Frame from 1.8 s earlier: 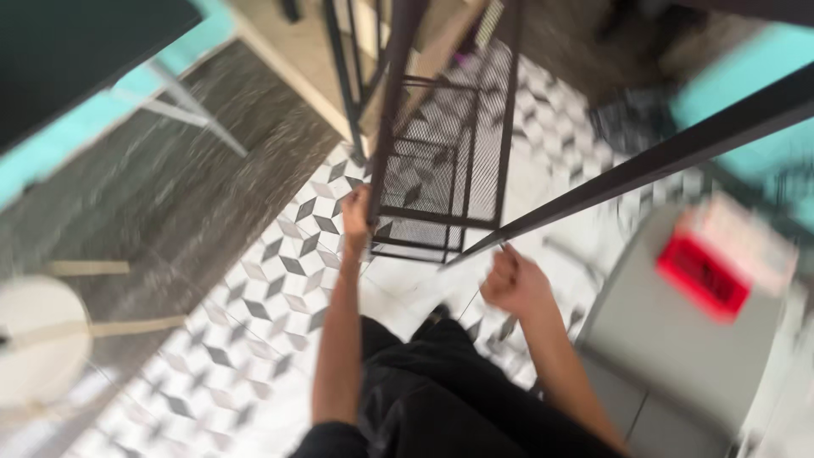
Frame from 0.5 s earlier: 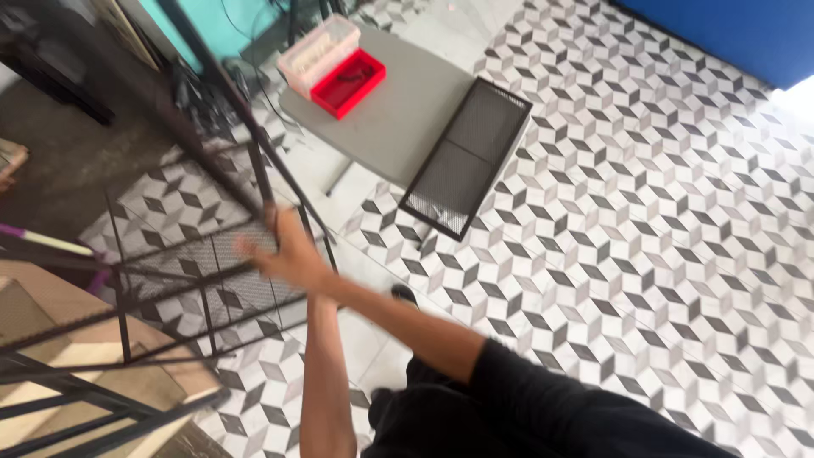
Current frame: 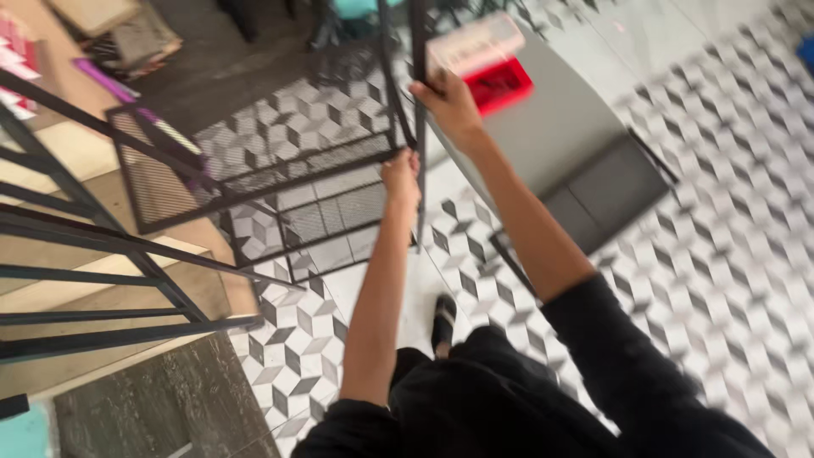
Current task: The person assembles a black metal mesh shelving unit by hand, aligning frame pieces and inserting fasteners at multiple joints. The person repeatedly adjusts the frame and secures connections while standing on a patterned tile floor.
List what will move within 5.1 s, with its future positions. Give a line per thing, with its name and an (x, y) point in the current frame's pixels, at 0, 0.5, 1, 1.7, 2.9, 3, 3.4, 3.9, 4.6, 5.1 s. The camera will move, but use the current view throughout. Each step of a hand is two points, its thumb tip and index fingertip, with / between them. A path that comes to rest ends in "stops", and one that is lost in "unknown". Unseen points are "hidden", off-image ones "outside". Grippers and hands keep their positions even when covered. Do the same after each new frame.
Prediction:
black metal mesh shelving unit: (280, 172) (269, 175) (278, 156) (294, 133) (291, 172) (280, 170) (300, 103) (237, 93) (227, 115) (254, 144)
small silver hex key: hidden hidden hidden (464, 118) hidden hidden hidden hidden hidden (297, 232)
left hand: (408, 144)/(408, 155) (405, 136)/(406, 144) (408, 123)/(411, 130) (375, 132)/(374, 140) (154, 256)/(143, 261) (81, 272)/(80, 275) (176, 179)/(199, 172) (169, 172)/(200, 174) (201, 173)/(220, 174) (282, 207)/(297, 219)
right hand: (414, 89)/(430, 94) (416, 83)/(428, 88) (411, 55)/(416, 63) (449, 116)/(448, 127) (492, 183)/(500, 181) (488, 188)/(498, 194) (369, 169)/(372, 163) (251, 143)/(249, 147) (289, 166)/(290, 164) (303, 236)/(314, 250)

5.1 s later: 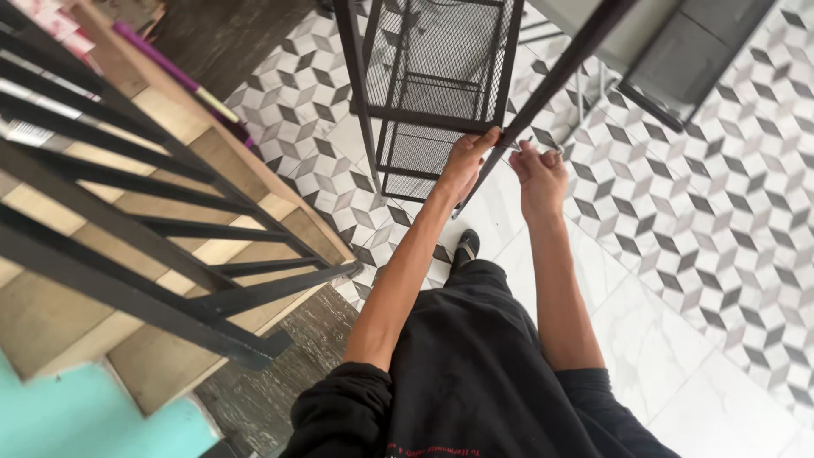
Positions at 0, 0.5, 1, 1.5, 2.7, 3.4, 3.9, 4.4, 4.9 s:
black metal mesh shelving unit: (439, 76) (455, 80) (452, 92) (449, 81) (447, 81) (452, 84) (460, 79) (454, 78) (441, 75)
small silver hex key: (518, 148) (570, 161) (558, 163) (551, 164) (534, 161) (547, 159) (554, 165) (538, 160) (541, 143)
left hand: (495, 129)/(503, 138) (523, 137)/(520, 147) (509, 136)/(513, 152) (511, 140)/(517, 144) (510, 141)/(514, 147) (506, 137)/(511, 147) (510, 139)/(515, 146) (501, 130)/(506, 139) (484, 128)/(490, 135)
right hand: (530, 147)/(545, 156) (532, 161)/(549, 169) (527, 157)/(545, 168) (521, 151)/(539, 163) (515, 159)/(523, 167) (521, 157)/(529, 163) (517, 159)/(535, 162) (509, 153)/(520, 165) (502, 151)/(530, 137)

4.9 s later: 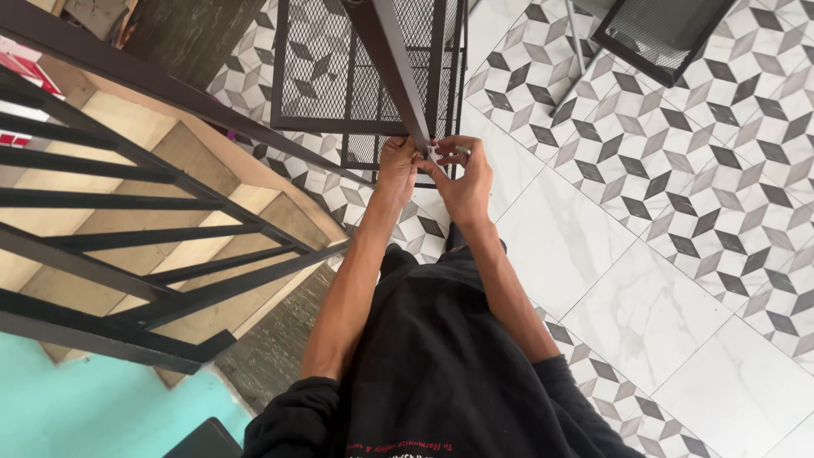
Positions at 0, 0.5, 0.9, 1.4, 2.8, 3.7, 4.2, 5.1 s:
black metal mesh shelving unit: (362, 76) (369, 80) (373, 88) (361, 115) (358, 102) (358, 108) (357, 108) (364, 111)
small silver hex key: (460, 151) (447, 158) (449, 159) (458, 176) (464, 176) (459, 169) (449, 171) (430, 176)
left hand: (417, 130)/(425, 136) (413, 135)/(416, 138) (411, 136)/(425, 142) (420, 151)/(426, 148) (434, 160)/(440, 155) (422, 150)/(433, 149) (424, 147)/(430, 139) (435, 158)/(438, 146)
right hand: (419, 162)/(448, 146) (417, 161)/(440, 151) (422, 162)/(443, 155) (426, 179)/(445, 188) (458, 170)/(450, 177) (439, 166)/(449, 175) (462, 179)/(444, 186) (434, 187)/(435, 180)

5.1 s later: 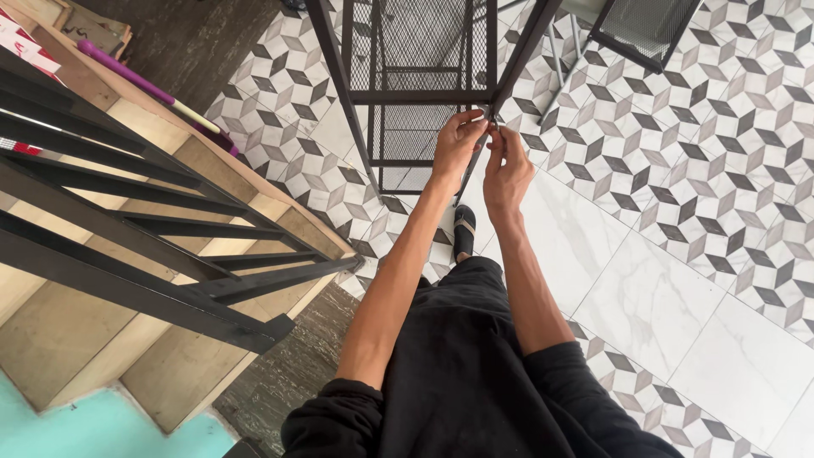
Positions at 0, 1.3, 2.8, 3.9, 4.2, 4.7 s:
small silver hex key: (493, 125) (491, 125) (485, 144) (497, 138) hidden hidden
left hand: (483, 122)/(481, 115) (485, 122)/(482, 120) (479, 137)/(479, 139) (500, 132)/(496, 132) (507, 137)/(492, 135) (488, 130)/(479, 128)
right hand: (498, 134)/(498, 128) (494, 140)/(493, 133) (503, 131)/(485, 134) (514, 136)/(502, 142) (479, 153)/(476, 150) (501, 132)/(482, 129)

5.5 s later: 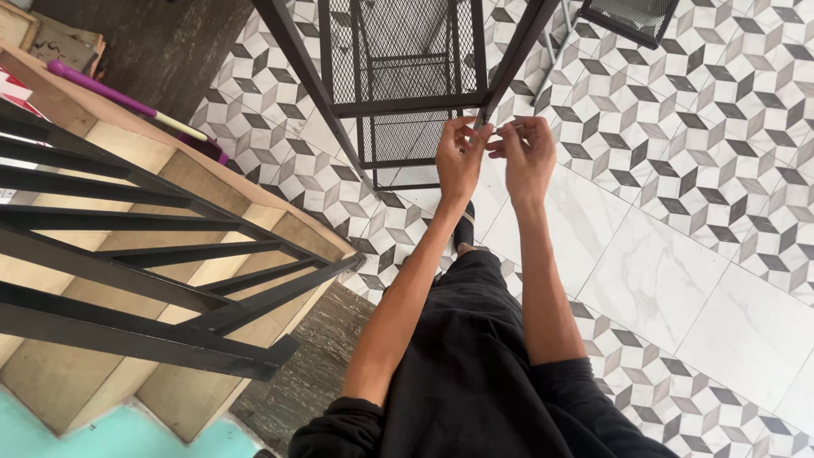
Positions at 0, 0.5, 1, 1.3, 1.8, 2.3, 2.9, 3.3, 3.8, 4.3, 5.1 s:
small silver hex key: (493, 132) (494, 133) (491, 125) (490, 119) (490, 128) (490, 122) (489, 114) (506, 115) (496, 120) (487, 124) (510, 120)
left hand: (492, 127)/(479, 123) (492, 127)/(480, 133) (472, 119)/(465, 119) (497, 116)/(489, 113) (483, 121)/(479, 131) (470, 120)/(459, 126) (482, 116)/(478, 111) (503, 119)/(500, 110) (487, 127)/(481, 125) (476, 126)/(456, 121) (509, 130)/(509, 121)
right hand: (508, 128)/(513, 126) (488, 145)/(491, 141) (482, 120)/(465, 120) (489, 132)/(496, 119) (501, 126)/(496, 129) (470, 134)/(462, 139) (490, 120)/(483, 120) (515, 108)/(513, 115) (470, 139)/(457, 137) (497, 117)/(485, 123) (524, 122)/(521, 122)

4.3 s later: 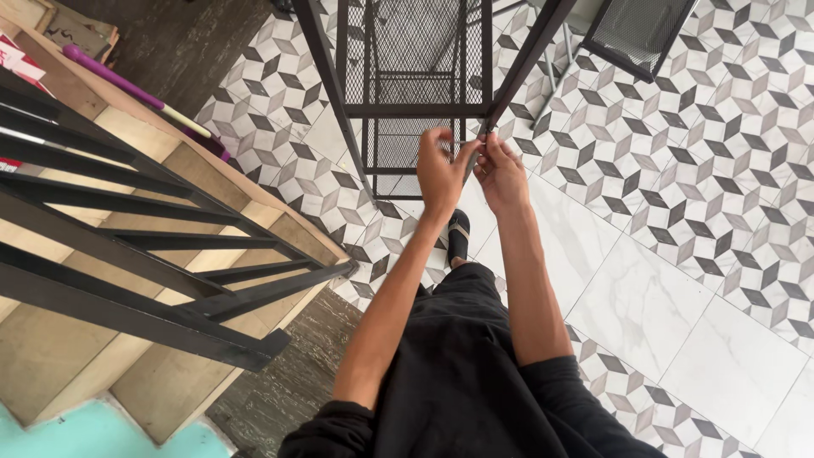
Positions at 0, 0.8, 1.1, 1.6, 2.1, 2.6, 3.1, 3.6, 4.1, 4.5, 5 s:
black metal mesh shelving unit: (417, 76) (417, 76) (417, 76) (400, 81) stops
small silver hex key: (485, 141) (507, 139) hidden hidden hidden (461, 182) (470, 163) (474, 161) (470, 158) (471, 156) (471, 165)
left hand: (474, 142)/(455, 136) (506, 148)/(506, 139) (429, 137)/(427, 139) (334, 71)/(345, 82) (337, 95)/(341, 92) (457, 175)/(458, 169) (471, 170)/(474, 167) (476, 166)/(473, 166) (476, 164)/(475, 166) (476, 160)/(480, 167) (478, 165)/(462, 161)
right hand: (495, 135)/(483, 140) (520, 141)/(518, 142) (502, 155)/(497, 152) (466, 131)/(448, 131) (528, 122)/(522, 132) (469, 186)/(466, 198) (478, 153)/(469, 154) (478, 147)/(475, 151) (475, 144)/(476, 151) (479, 142)/(474, 146) (473, 144)/(476, 150)

